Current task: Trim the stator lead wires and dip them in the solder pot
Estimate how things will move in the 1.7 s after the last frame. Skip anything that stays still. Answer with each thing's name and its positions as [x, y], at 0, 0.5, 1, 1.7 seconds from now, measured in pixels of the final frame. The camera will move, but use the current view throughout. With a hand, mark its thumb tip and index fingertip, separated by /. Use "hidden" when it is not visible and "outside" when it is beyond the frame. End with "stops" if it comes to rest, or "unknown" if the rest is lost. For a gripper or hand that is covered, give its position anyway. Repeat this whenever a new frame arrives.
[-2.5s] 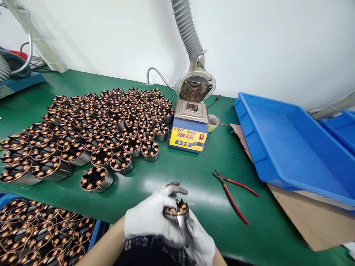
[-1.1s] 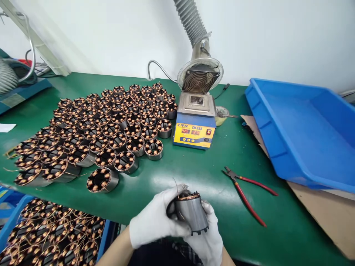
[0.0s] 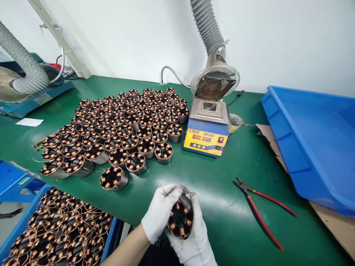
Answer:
left hand: [179, 184]/[182, 189] [171, 178]/[173, 182] [182, 198]/[179, 197] [169, 178]/[171, 175]

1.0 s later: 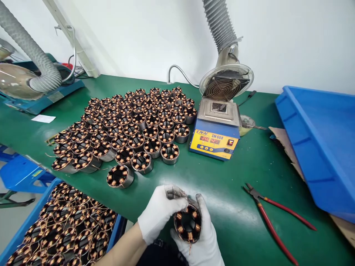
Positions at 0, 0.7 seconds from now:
left hand: [188, 202]/[186, 200] [175, 179]/[177, 177]

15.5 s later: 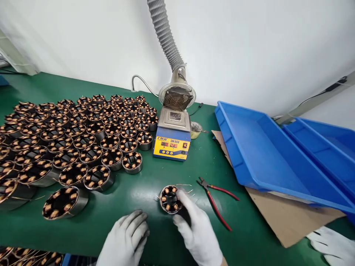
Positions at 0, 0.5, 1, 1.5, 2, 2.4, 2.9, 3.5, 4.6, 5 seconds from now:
red-handled cutting pliers: [214, 196] [208, 201] [197, 205] [223, 200] [201, 203] [229, 189] [195, 195] [210, 199] [205, 206] [211, 209]
left hand: [144, 228]/[148, 224] [170, 227]/[170, 204] [167, 216]/[170, 198] [167, 216]/[169, 199] [167, 216]/[170, 199] [166, 217]/[168, 199] [167, 218]/[169, 200] stops
right hand: [179, 213]/[177, 194] [206, 200]/[207, 199] [198, 207]/[190, 197] [223, 199]/[218, 191] [202, 204]/[196, 198] [227, 193]/[223, 189] [197, 196]/[193, 187] [202, 194]/[201, 201] [197, 204]/[202, 217] [201, 205]/[205, 219]

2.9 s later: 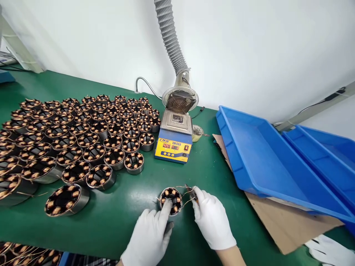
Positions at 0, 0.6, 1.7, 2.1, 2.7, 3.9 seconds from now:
red-handled cutting pliers: [195, 198] [210, 203] [205, 209] [210, 212] [209, 213] [208, 229]
right hand: [197, 198]/[193, 190] [202, 196]/[201, 204] [197, 207]/[202, 220] [201, 208]/[204, 222] [201, 211]/[207, 225] [196, 225]/[201, 239]

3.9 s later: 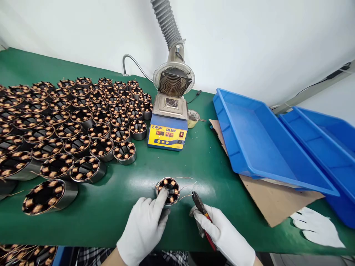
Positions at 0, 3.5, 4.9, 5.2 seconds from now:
red-handled cutting pliers: [204, 213] [210, 189] stops
copper-wound stator: [49, 197] [129, 211] [156, 219] [159, 218]
left hand: [164, 206]/[165, 189] [135, 228]/[134, 204] [165, 232]/[164, 222] [162, 238]/[159, 198]
right hand: [192, 210]/[196, 222] [197, 191]/[192, 186] [201, 196]/[202, 187] [164, 218]/[153, 201]

